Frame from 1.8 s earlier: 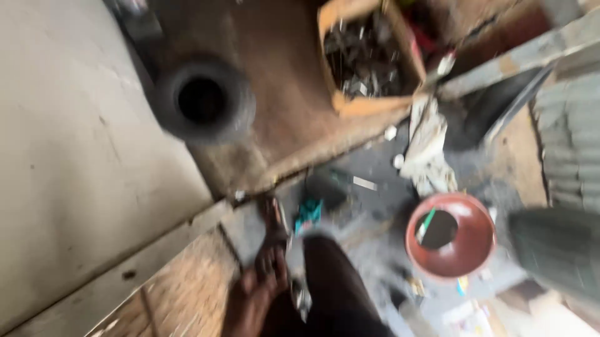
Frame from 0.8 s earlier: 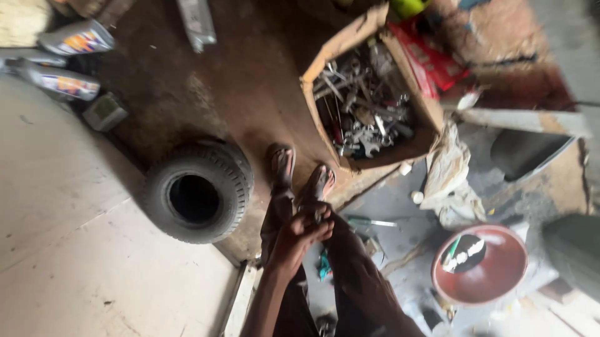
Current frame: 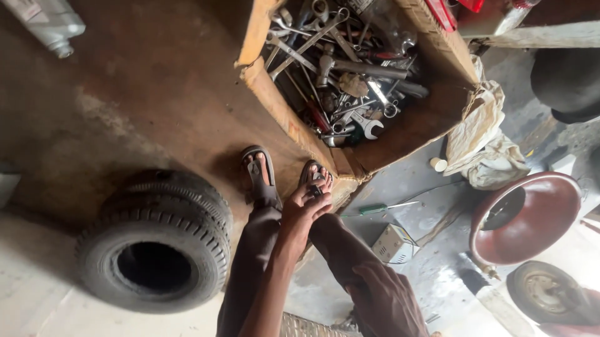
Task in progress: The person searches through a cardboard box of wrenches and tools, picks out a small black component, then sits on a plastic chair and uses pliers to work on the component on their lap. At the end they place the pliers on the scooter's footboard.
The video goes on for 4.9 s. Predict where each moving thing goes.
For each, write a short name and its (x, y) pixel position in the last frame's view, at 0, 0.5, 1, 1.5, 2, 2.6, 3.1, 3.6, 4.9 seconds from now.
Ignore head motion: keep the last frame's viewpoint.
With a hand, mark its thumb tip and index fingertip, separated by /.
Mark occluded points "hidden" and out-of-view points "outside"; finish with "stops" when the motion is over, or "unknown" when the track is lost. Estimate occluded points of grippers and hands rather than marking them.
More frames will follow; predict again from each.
small black switch component: (315, 192) (322, 187) (325, 174) (325, 172) (326, 172) (324, 174) (328, 178) (330, 173) (329, 173)
ball-peen hammer: (354, 67) (354, 67) (353, 57) (334, 83) (313, 93) stops
tan worn block: (353, 84) (353, 84) (353, 84) (353, 84) (342, 87) (431, 127) hidden hidden hidden
clear plastic bottle with printed label: (386, 21) (386, 21) (386, 21) (386, 21) (386, 21) (386, 21) (386, 21) outside hidden
left hand: (327, 197)/(323, 183) (335, 192)/(332, 177) (335, 179)/(332, 165) (336, 176)/(333, 163) (335, 176)/(333, 165) (334, 180)/(332, 166) (339, 182)/(337, 169) stops
right hand: (353, 292)/(356, 265) (353, 288)/(357, 260) (371, 96)/(374, 69) (348, 120)/(354, 111) (346, 98)/(352, 84) (439, 149)/(437, 146) (379, 130)/(391, 116) (369, 45)/(397, 11) (398, 95)/(389, 94)

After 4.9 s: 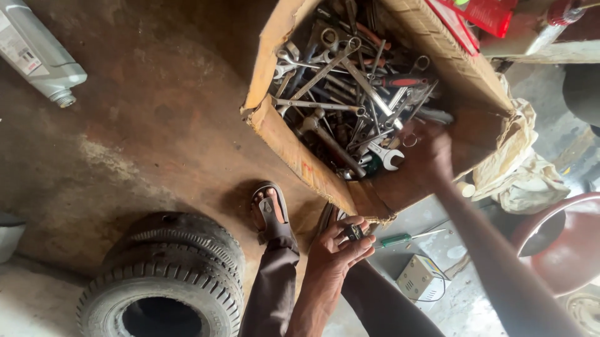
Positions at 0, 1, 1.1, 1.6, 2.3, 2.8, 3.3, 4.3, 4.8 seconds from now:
ball-peen hammer: (331, 143) (331, 143) (331, 143) (324, 129) (344, 122) (385, 106) (375, 118) (353, 121) (353, 121)
long ring spanner: (369, 92) (369, 92) (369, 92) (369, 92) (369, 92) (369, 92) (369, 92) (352, 80) (325, 95)
right hand: (425, 133)/(413, 131) (333, 157)/(349, 139) (329, 157)/(346, 135) (330, 144)/(347, 126) (336, 134)/(346, 127) (374, 124)/(384, 111) (355, 127)/(359, 121) (347, 118)/(358, 91) (326, 134)/(330, 116)

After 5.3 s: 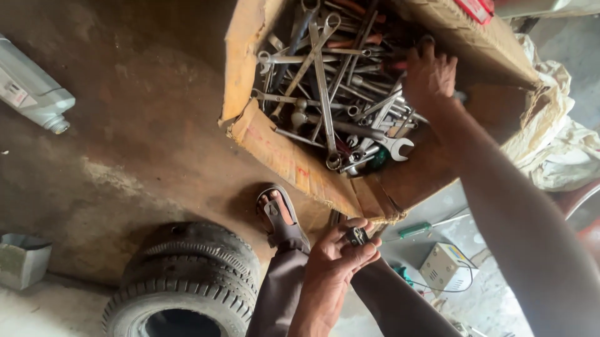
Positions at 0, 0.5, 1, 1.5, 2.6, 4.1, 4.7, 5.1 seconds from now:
small black switch component: (356, 237) (356, 232) (358, 235) (357, 233) outside hidden outside outside
red and black handled screwdriver: (397, 66) (402, 100) (402, 100) hidden hidden hidden hidden hidden
crumpled clear plastic wrapper: (436, 87) (446, 102) (452, 77) (448, 97) hidden hidden hidden hidden
left hand: (372, 249)/(365, 224) (372, 242)/(366, 218) (374, 244)/(366, 221) (373, 242)/(365, 217) outside unknown
right hand: (407, 82)/(411, 52) (447, 145)/(451, 124) (412, 110)/(417, 82) (403, 115)/(408, 93) outside outside outside outside

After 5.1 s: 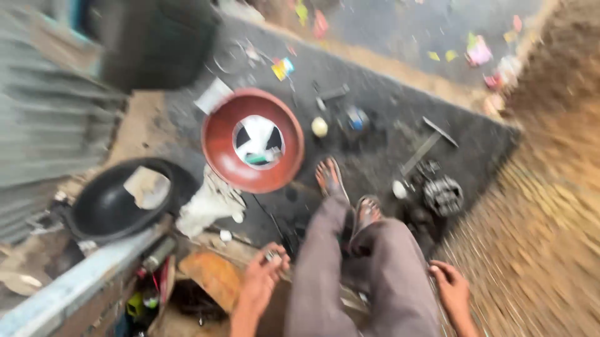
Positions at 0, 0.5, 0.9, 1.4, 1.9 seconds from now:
small black switch component: (272, 256) (299, 219) (291, 181) (291, 174) (288, 177)
red plastic basin: (253, 140) (253, 140) (248, 136) (247, 146) (237, 179)
left hand: (279, 260)/(278, 248) (301, 220)/(300, 211) (296, 179)/(295, 175) (292, 174)/(292, 168) (289, 179)/(290, 171)
right hand: (432, 267)/(431, 262) (324, 179)/(326, 172) (290, 146)/(299, 138) (294, 151)/(293, 150) (285, 172)/(284, 172)

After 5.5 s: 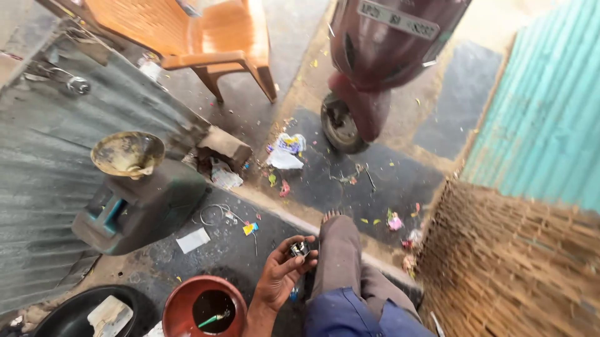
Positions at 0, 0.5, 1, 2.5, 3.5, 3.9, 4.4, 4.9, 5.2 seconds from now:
small black switch component: (299, 250) (258, 135) outside outside outside outside outside outside outside
teal-handled long-nose pliers: hidden hidden (313, 1) outside outside outside outside outside outside
left hand: (301, 256)/(304, 237) (258, 136)/(260, 125) outside outside outside outside outside outside outside

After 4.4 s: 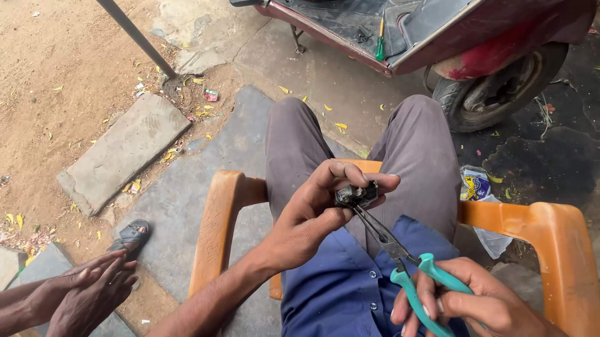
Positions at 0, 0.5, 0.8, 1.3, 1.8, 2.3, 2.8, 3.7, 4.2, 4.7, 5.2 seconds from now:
small black switch component: (356, 195) (347, 191) (344, 189) (345, 188) (346, 200) (355, 221) (350, 227) (355, 231) stops
teal-handled long-nose pliers: (405, 262) (408, 255) (408, 253) (408, 266) (402, 266) (402, 258) (398, 259) (391, 265) stops
left hand: (342, 217)/(362, 183) (353, 212)/(361, 174) (342, 221)/(362, 169) (341, 210)/(371, 176) (338, 172)/(345, 224) (356, 186)/(361, 239) (359, 191)/(356, 236) (360, 197)/(368, 234) (356, 205)/(367, 234) stops
right hand: (445, 310)/(438, 313) (430, 299)/(426, 306) (436, 297)/(427, 305) (445, 317)/(438, 319) (437, 307)/(427, 312) (438, 299)/(433, 308) (433, 298)/(433, 302) (410, 293)/(386, 293) (395, 278)/(383, 292) (390, 282)/(380, 289) (386, 282)/(380, 286)

